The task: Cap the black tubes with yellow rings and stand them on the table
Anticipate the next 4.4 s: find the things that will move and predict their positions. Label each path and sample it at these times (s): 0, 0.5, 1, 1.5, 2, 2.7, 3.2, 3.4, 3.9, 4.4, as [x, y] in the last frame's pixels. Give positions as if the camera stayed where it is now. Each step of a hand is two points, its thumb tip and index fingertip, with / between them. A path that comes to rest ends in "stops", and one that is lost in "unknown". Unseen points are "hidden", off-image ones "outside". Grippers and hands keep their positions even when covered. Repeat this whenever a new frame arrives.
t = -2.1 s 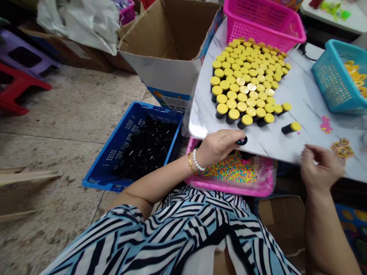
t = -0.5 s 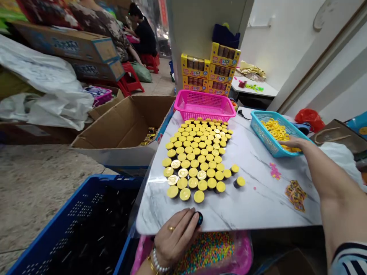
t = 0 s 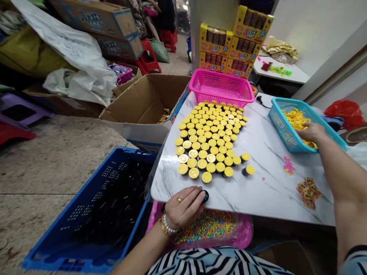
black tube: [205, 196] [206, 195] [208, 195] [211, 196] [213, 198] [213, 196] [215, 197] [211, 196] stops
bunch of yellow rings: [304, 130] [300, 134] [262, 161] stops
yellow ring cap: hidden hidden [266, 184] [264, 192] [253, 194] [218, 193] stops
left hand: [201, 202]/[204, 194] [203, 200]/[207, 194] [205, 200]/[209, 193] [211, 207]/[211, 195] [215, 206]/[212, 190] [217, 204]/[213, 189] [217, 203]/[213, 190] [212, 200]/[213, 193] [218, 193]/[218, 196] [215, 201]/[225, 195]
right hand: [298, 117]/[303, 113] [290, 134]/[301, 124] [271, 154]/[274, 142] [254, 210]/[259, 197] [248, 202]/[255, 192] [214, 204]/[211, 190] [214, 205]/[210, 191] [212, 206]/[210, 193] [217, 207]/[215, 187] [216, 197]/[224, 190]

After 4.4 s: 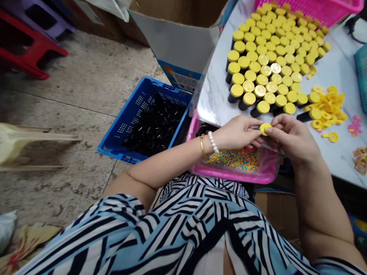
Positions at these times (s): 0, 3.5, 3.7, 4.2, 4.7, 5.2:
black tube: [257, 130] [224, 89] stops
yellow ring cap: [265, 129] [226, 80] stops
black tube: hidden [253, 120] [251, 120] [256, 127] [252, 129] [248, 126]
yellow ring cap: [331, 137] hidden [292, 144] [267, 126] [252, 122] [243, 114]
left hand: [265, 131]/[274, 130] [252, 132]/[253, 121] [251, 130]/[252, 119] [255, 134]/[258, 126] [254, 134]/[260, 123] [263, 126]/[262, 117]

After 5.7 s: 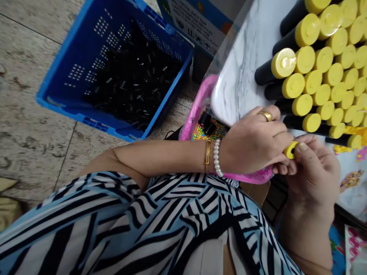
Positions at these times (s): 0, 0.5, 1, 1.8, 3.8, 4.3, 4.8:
black tube: hidden hidden hidden [269, 143] [276, 119] stops
yellow ring cap: [291, 150] [294, 153] [293, 154] [291, 154] [297, 119] stops
black tube: hidden hidden hidden hidden [219, 157] [232, 165] [285, 148]
left hand: [295, 157]/[284, 142] [296, 162]/[297, 140] [294, 157]/[299, 138] [277, 152]/[284, 135] [215, 157]/[223, 158] [226, 169]/[238, 163] [278, 150]/[288, 142]
right hand: [297, 144]/[296, 146] [294, 145]/[291, 145] [283, 146]/[289, 143] [293, 149]/[289, 144] unknown

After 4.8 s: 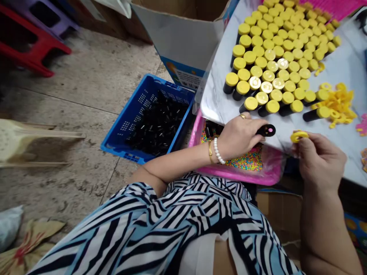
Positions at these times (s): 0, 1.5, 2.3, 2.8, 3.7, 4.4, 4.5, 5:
black tube: [267, 131] [262, 134] [251, 107] stops
yellow ring cap: [299, 137] [268, 129] [258, 100] stops
black tube: hidden hidden hidden hidden hidden [222, 161] [226, 159] [248, 151]
yellow ring cap: hidden hidden [300, 137] [298, 138] [288, 147] [287, 144] [288, 145] [274, 145]
left hand: [262, 134]/[267, 126] [271, 138]/[270, 129] [248, 111]/[237, 101] [221, 150]/[220, 148] [215, 141]/[214, 141] [220, 164]/[227, 163] [223, 162]/[230, 159] [243, 153]/[256, 144]
right hand: [299, 139]/[296, 134] [278, 128]/[276, 127] [256, 112]/[264, 123] [281, 154]/[301, 136] [273, 154]/[290, 148] [277, 152]/[289, 140] [280, 150]/[290, 138] [279, 145]/[282, 135]

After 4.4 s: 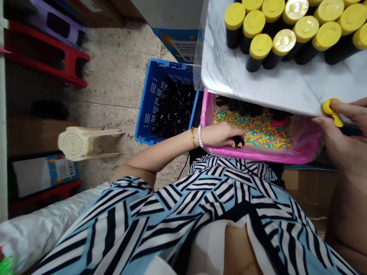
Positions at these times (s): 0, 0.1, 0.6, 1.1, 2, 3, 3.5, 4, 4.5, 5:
black tube: [238, 141] [242, 138] [269, 126] [294, 96] [288, 100] [291, 92] [288, 90] [292, 67] stops
yellow ring cap: [331, 109] [334, 109] [309, 112] [308, 92] [303, 96] [309, 86] [304, 84] [308, 53] stops
left hand: [236, 144]/[244, 142] [239, 142]/[247, 138] [262, 130]/[281, 115] [297, 101]/[303, 89] [304, 105]/[313, 81] [304, 100]/[312, 86] [293, 96]/[297, 73] [244, 134]/[241, 131] [244, 125]/[243, 122] [269, 95]/[260, 94]
right hand: [313, 122]/[336, 102] [319, 119]/[338, 98] [319, 111]/[325, 96] [309, 91]/[315, 84] [312, 89]/[316, 83] [335, 87]/[323, 85] [310, 76]/[314, 86] outside outside outside

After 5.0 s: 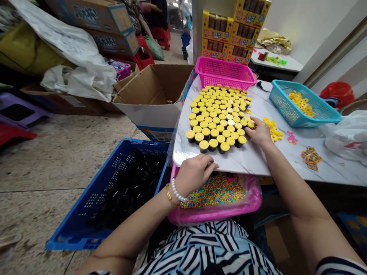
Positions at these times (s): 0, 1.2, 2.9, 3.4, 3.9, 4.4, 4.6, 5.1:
black tube: hidden [207, 172] [215, 196] [231, 164] [226, 178] [222, 190] [225, 185] [227, 177]
yellow ring cap: hidden [252, 162] [264, 159] [255, 156] [251, 173] [254, 175] [254, 171] [253, 168]
left hand: [216, 164]/[212, 163] [207, 177]/[209, 175] [215, 205]/[219, 196] [234, 169]/[234, 161] [215, 197]/[214, 198] [221, 196]/[226, 190] [224, 191]/[228, 183] [226, 183]/[232, 170]
right hand: [245, 128]/[249, 117] [266, 159]/[266, 154] [262, 165]/[266, 158] [256, 160]/[260, 153] [251, 175]/[251, 166] [254, 177]/[254, 168] [253, 174]/[253, 164] [252, 170]/[253, 163]

